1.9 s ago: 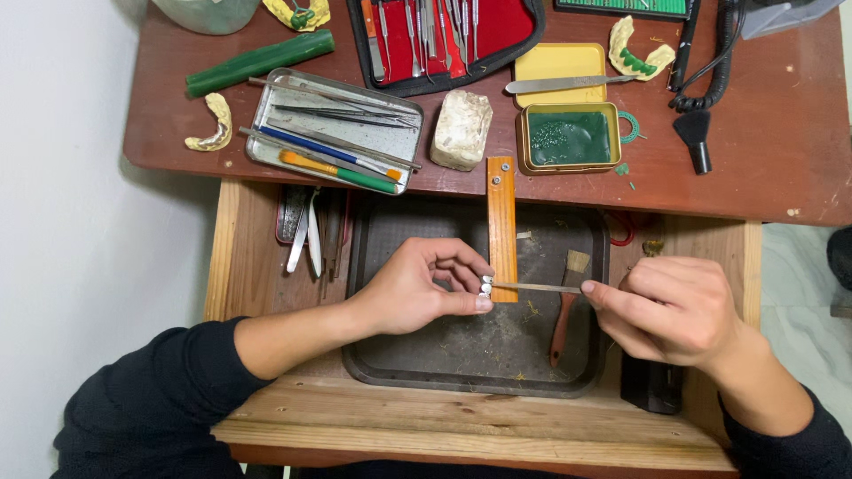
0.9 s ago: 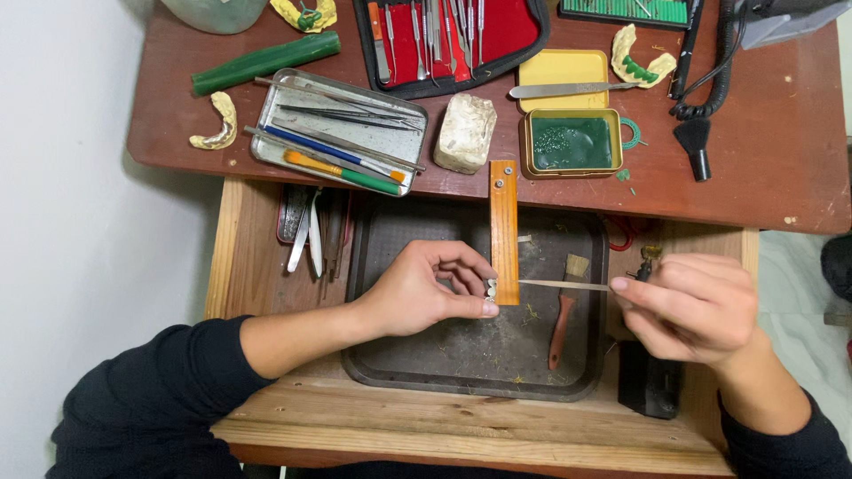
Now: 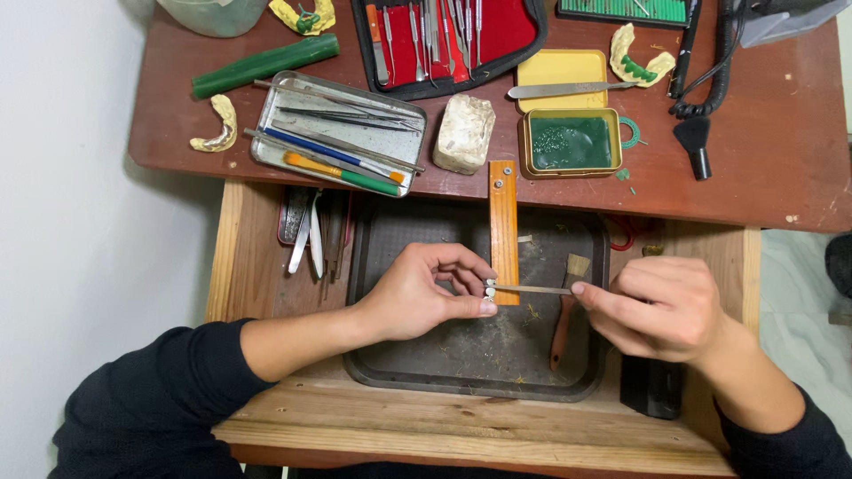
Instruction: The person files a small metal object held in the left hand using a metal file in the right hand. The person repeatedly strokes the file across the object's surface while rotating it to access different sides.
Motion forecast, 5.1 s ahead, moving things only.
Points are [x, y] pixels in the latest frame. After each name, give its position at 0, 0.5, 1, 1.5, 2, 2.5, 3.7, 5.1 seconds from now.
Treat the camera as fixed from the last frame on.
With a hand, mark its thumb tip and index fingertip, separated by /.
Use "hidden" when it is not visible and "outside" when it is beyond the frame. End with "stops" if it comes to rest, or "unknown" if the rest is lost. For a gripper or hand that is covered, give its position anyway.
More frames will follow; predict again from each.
thin metal needle file: [543, 290] [539, 290] [554, 285] [550, 289] [541, 292] [524, 293] [523, 292] [518, 301]
right hand: [589, 300]/[581, 286] [579, 295]/[576, 289] [598, 287]/[594, 278] [594, 294]/[588, 283] [587, 296]/[580, 288] [570, 304]/[561, 291] [563, 301]/[557, 297] [566, 307]/[553, 304]

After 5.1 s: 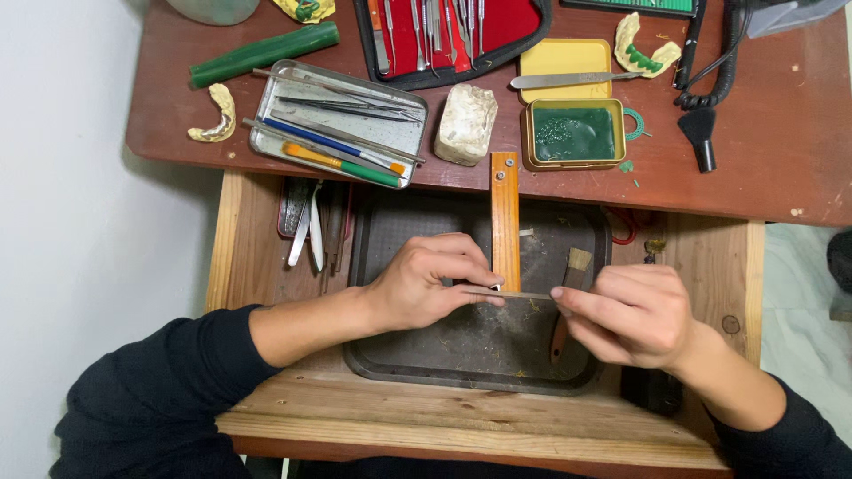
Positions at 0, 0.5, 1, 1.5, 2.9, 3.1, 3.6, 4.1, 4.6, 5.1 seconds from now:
thin metal needle file: [520, 295] [516, 295] [518, 292] [527, 288] [531, 295] [532, 295] [523, 292] [519, 290] [511, 284] [506, 284]
right hand: [569, 301]/[555, 298] [564, 300]/[553, 296] [562, 296]/[551, 295] [572, 296]/[557, 291] [576, 307]/[569, 293] [578, 307]/[570, 293] [567, 300]/[554, 297] [560, 301]/[550, 297] [557, 296]/[546, 293] [552, 296]/[542, 292]

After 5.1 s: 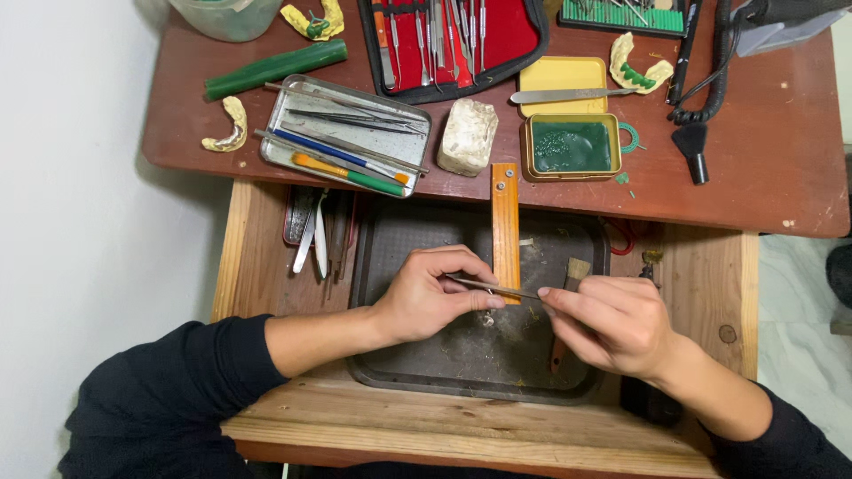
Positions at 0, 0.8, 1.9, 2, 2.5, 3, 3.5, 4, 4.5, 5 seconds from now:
thin metal needle file: [507, 291] [513, 299] [520, 300] [511, 295] [514, 297] [519, 298] [541, 291] [525, 304] [520, 305] [513, 293]
right hand: [552, 303]/[542, 300] [557, 308]/[544, 304] [562, 314]/[556, 312] [555, 310]/[543, 307] [557, 315]/[545, 310] [559, 311]/[554, 309] [577, 305]/[577, 296] [563, 315]/[560, 313] [560, 318]/[554, 316] [554, 309]/[546, 307]

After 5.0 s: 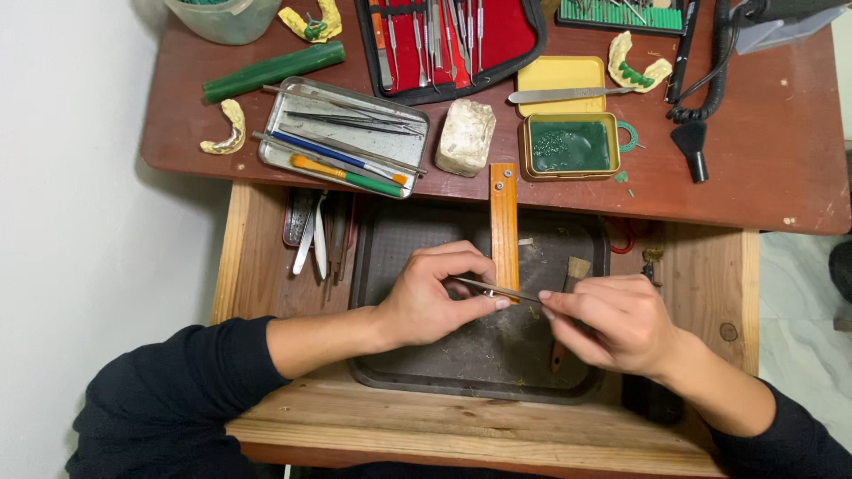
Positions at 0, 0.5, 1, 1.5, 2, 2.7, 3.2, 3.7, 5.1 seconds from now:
small silver dental grill: [487, 293] [491, 299] [487, 299] [485, 298] [487, 296] [472, 281] [476, 288] [480, 286] [508, 266]
thin metal needle file: [510, 293] [533, 295] [515, 289] [520, 292] [521, 291] [555, 266] [553, 294] [553, 297] [554, 285]
left hand: [503, 301]/[494, 285] [500, 307]/[495, 282] [500, 301]/[498, 278] [500, 304]/[497, 279] [500, 306]/[498, 283] [491, 295]/[503, 247] [495, 305]/[494, 294] [501, 303]/[490, 282] [513, 286]/[515, 251]
right hand: [552, 308]/[544, 306] [572, 308]/[566, 306] [555, 303]/[547, 300] [558, 305]/[548, 302] [560, 304]/[552, 302] [591, 283]/[593, 272] [592, 303]/[588, 294] [592, 306]/[586, 297] [591, 296]/[584, 290]

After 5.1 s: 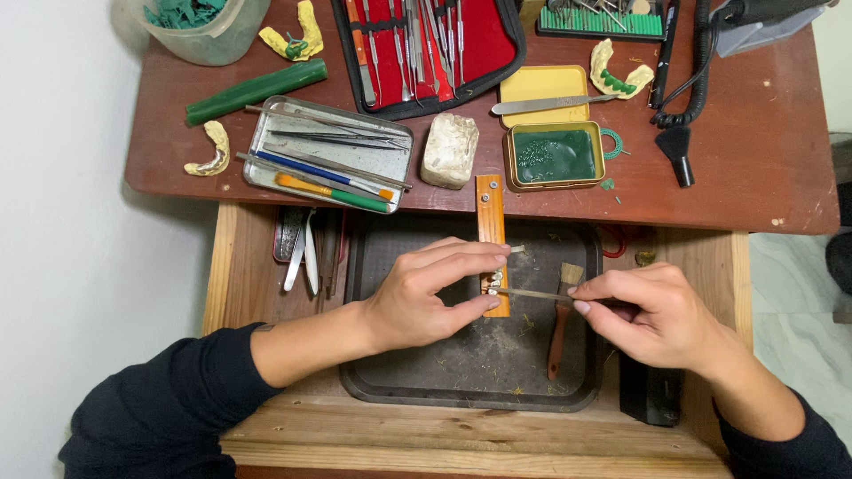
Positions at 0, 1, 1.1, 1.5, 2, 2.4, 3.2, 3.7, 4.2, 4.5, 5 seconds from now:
thin metal needle file: [545, 295] [524, 298] [530, 299] [523, 296] [527, 298] [518, 297] [524, 297] [527, 299] [531, 299] [558, 295] [535, 297]
left hand: [502, 299]/[502, 265] [504, 298]/[513, 259] [501, 296]/[516, 273] [502, 295]/[515, 254] [504, 299]/[510, 258] [504, 301]/[505, 267] [498, 303]/[487, 273] [497, 301]/[494, 274] [501, 299]/[500, 273] [497, 306]/[486, 270] [497, 306]/[484, 271]
right hand: [581, 306]/[575, 299] [568, 313]/[561, 309] [571, 310]/[563, 309] [563, 309]/[556, 305] [569, 311]/[559, 310] [557, 310]/[550, 309] [561, 310]/[561, 302] [560, 311]/[559, 300] [570, 308]/[563, 306] [597, 304]/[597, 297] [570, 309]/[567, 300]

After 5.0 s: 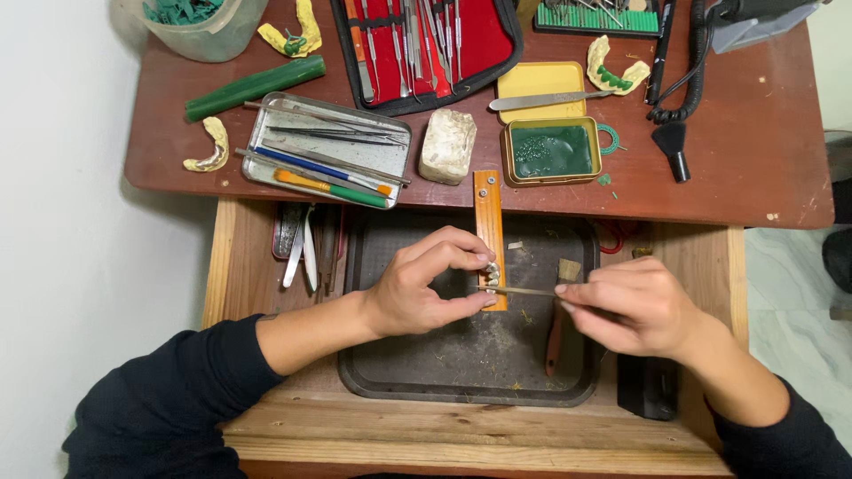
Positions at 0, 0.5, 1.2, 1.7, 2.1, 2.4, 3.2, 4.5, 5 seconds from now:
small silver dental grill: [493, 274] [491, 276] [491, 276] [491, 279] [488, 276] [486, 276] [485, 271] [491, 289] [485, 291]
thin metal needle file: [532, 291] [534, 295] [538, 291] [525, 297] [551, 292] [545, 288] [552, 276] [550, 281] [546, 286]
left hand: [494, 299]/[482, 264] [494, 299]/[479, 262] [494, 298]/[475, 267] [497, 293]/[485, 269] [493, 299]/[468, 268] [492, 298]/[466, 269] [488, 308]/[486, 240] [487, 321]/[487, 265] [485, 327]/[474, 288]
right hand: [567, 302]/[564, 294] [570, 305]/[571, 296] [572, 300]/[569, 294] [560, 299]/[553, 302] [586, 293]/[584, 296] [574, 292]/[574, 297] [591, 286]/[590, 278] [583, 290]/[580, 284] [581, 294]/[577, 286]

